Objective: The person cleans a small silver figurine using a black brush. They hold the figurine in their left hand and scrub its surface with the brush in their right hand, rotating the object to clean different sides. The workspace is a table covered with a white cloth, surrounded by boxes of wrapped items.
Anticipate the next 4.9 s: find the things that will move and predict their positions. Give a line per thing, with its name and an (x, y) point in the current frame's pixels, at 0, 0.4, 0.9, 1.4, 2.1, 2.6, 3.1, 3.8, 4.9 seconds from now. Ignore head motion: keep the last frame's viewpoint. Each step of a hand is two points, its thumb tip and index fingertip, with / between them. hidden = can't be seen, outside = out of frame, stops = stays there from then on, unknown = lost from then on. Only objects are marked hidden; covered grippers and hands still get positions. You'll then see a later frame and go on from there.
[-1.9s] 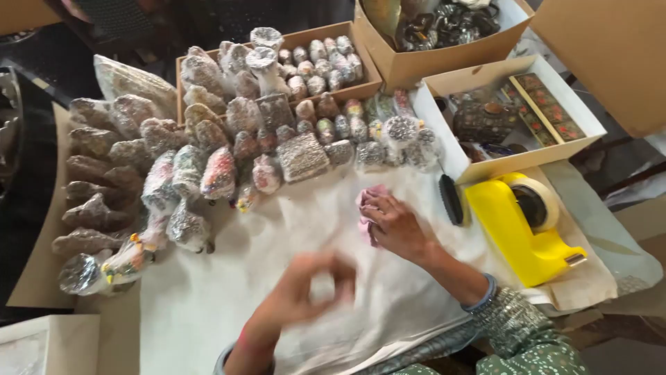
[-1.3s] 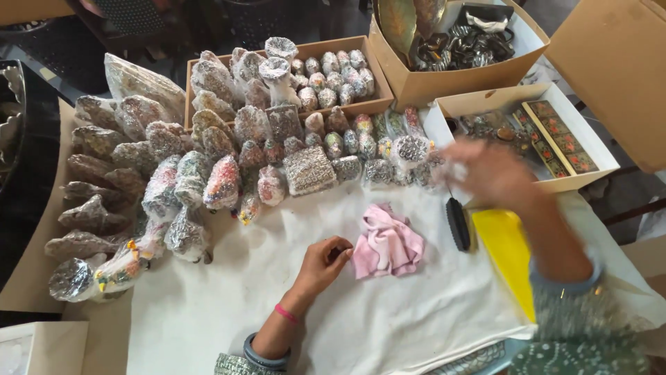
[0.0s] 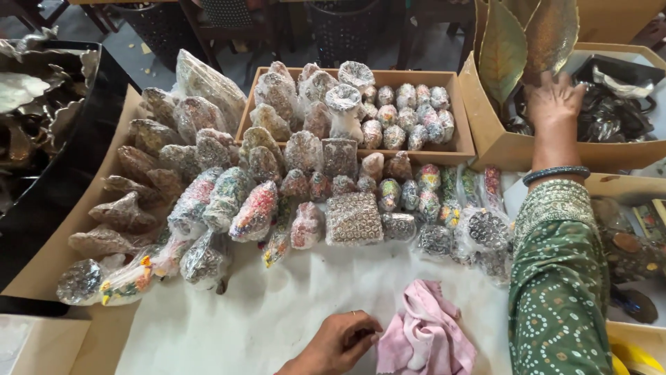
small silver figurine: hidden hidden (536, 89) (363, 323) (351, 326) (366, 332) (371, 334) (368, 328) (362, 330)
black brush: (517, 339) (517, 339) (517, 339) (517, 339) (517, 339) (517, 339) (427, 351) (370, 332) (384, 314)
pink cloth: (427, 333) (427, 333) (427, 333) (427, 333) outside outside stops
left hand: (374, 341)/(377, 332) (373, 334)/(375, 329) (371, 331)/(371, 327) (346, 353)/(355, 304) (360, 352)/(347, 317) (363, 349)/(348, 308) (368, 356)/(362, 315) (365, 347)/(362, 311) (369, 356)/(358, 317)
right hand: (534, 101)/(527, 89) (550, 102)/(556, 97) (565, 69)/(567, 61) (392, 302)/(389, 297) outside outside/(546, 366) outside/(427, 366) outside/(356, 349) (369, 340)/(380, 311)

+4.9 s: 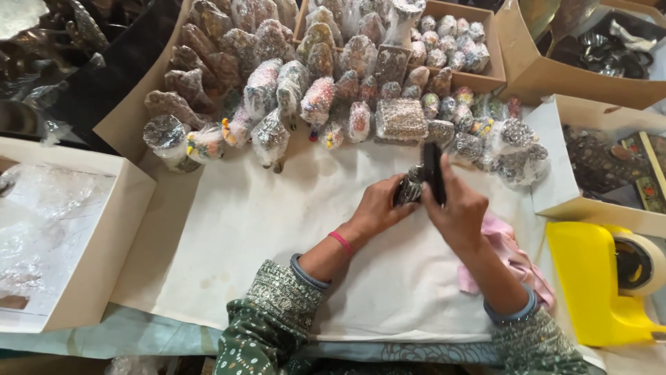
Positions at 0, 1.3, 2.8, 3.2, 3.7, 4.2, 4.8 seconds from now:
small silver figurine: (410, 187) (388, 171) (372, 188) (378, 194) (382, 209) (384, 208) (387, 218)
black brush: (433, 173) (415, 180) (401, 202) (402, 196) (410, 195) (412, 190) (410, 187)
left hand: (414, 207)/(408, 177) (400, 193)/(390, 161) (349, 158)/(379, 168) (361, 157)/(401, 173) (376, 162)/(387, 194) (374, 160)/(390, 193) (386, 166)/(400, 201)
right hand: (425, 183)/(445, 152) (412, 193)/(433, 166) (409, 215)/(415, 190) (407, 211)/(418, 187) (420, 210)/(424, 183) (418, 206)/(423, 178) (420, 201)/(420, 181)

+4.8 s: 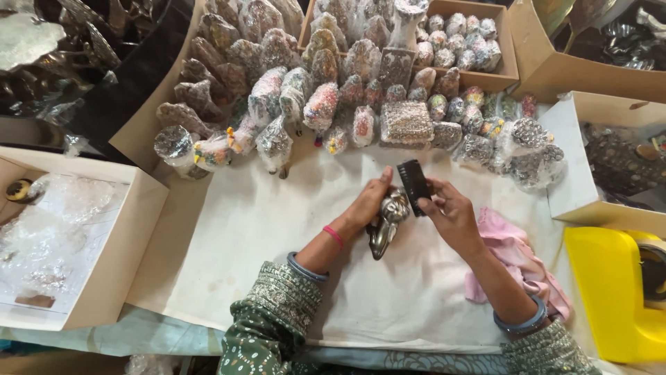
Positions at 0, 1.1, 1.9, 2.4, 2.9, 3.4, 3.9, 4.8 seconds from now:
small silver figurine: (388, 219) (403, 195) (396, 182) (396, 186) (399, 181) (404, 187) (410, 192) (401, 181)
black brush: (414, 187) (438, 180) (407, 187) (409, 188) (435, 179) (435, 191) (432, 199) (411, 201)
left hand: (385, 167)/(402, 201) (406, 214)/(408, 189) (394, 205)/(397, 167) (393, 206)/(398, 169) (402, 204)/(406, 164) (401, 202)/(405, 171) (407, 209)/(416, 174) (393, 210)/(398, 181)
right hand: (421, 201)/(421, 181) (430, 191)/(444, 176) (413, 204)/(409, 177) (435, 193)/(425, 171) (428, 193)/(450, 159) (429, 204)/(448, 169) (428, 213)/(443, 180) (435, 208)/(419, 195)

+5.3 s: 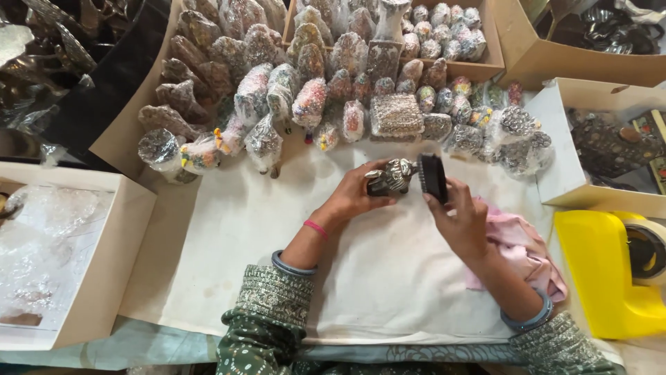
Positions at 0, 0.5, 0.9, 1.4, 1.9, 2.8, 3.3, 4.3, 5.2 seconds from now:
black brush: (433, 179) (417, 199) (415, 198) (431, 175) (408, 193) (405, 180) (398, 194) (414, 171) (416, 177)
right hand: (428, 196)/(447, 177) (414, 207)/(420, 183) (411, 209)/(420, 184) (435, 189)/(446, 166) (410, 211)/(421, 184) (417, 195)/(420, 173) (400, 210)/(407, 189) (436, 184)/(426, 161) (426, 197)/(427, 170)

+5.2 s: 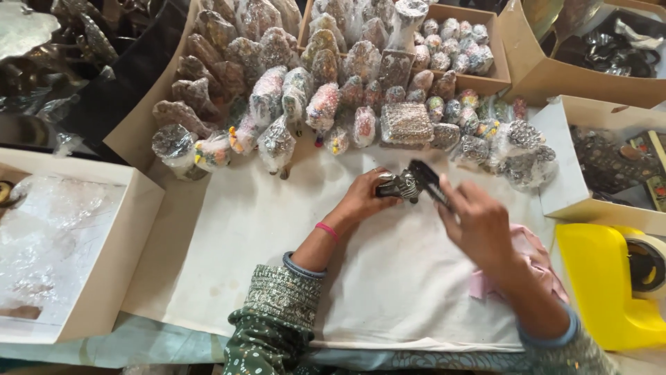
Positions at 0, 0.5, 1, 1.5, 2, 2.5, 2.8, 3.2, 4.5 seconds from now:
small silver figurine: (399, 185) (399, 182) (399, 184) (404, 198) (405, 194) (398, 182) (406, 182) (410, 175) (409, 182)
black brush: (431, 185) (432, 162) (428, 178) (417, 189) (426, 184) (423, 185) (437, 177) (409, 199) (436, 182)
left hand: (401, 204)/(398, 189) (399, 203)/(398, 186) (393, 202)/(369, 162) (408, 225)/(408, 157) (415, 216)/(397, 152) (409, 216)/(383, 144) (412, 212)/(388, 141) (405, 208)/(394, 142) (411, 213)/(395, 150)
right hand: (440, 206)/(442, 179) (431, 171)/(440, 152) (437, 190)/(433, 180) (421, 201)/(419, 190) (428, 199)/(432, 178) (423, 203)/(432, 182) (431, 195)/(446, 176) (413, 215)/(416, 194) (435, 191)/(434, 178)

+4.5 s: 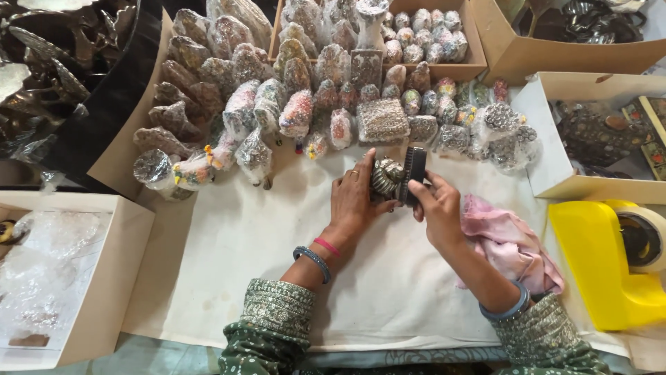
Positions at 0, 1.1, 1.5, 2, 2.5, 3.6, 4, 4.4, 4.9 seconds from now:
small silver figurine: (387, 178) (382, 183) (376, 184) (368, 178) (367, 178) (367, 189) (361, 188) (355, 184) (366, 184)
black brush: (413, 175) (404, 184) (401, 180) (395, 192) (389, 199) (386, 190) stops
left hand: (394, 208)/(369, 148) (385, 211)/(368, 150) (380, 215)/(375, 153) (383, 211)/(365, 143) (375, 203)/(360, 147) (384, 200)/(368, 150) (370, 181)/(372, 159) (360, 173)/(362, 159) (351, 166)/(368, 152)
right hand: (412, 184)/(412, 170) (405, 196)/(411, 168) (402, 196)/(413, 161) (397, 206)/(403, 179) (383, 217)/(400, 190) (389, 204)/(395, 179) (384, 211)/(391, 182) (378, 210)/(388, 182) (383, 207)/(395, 189)

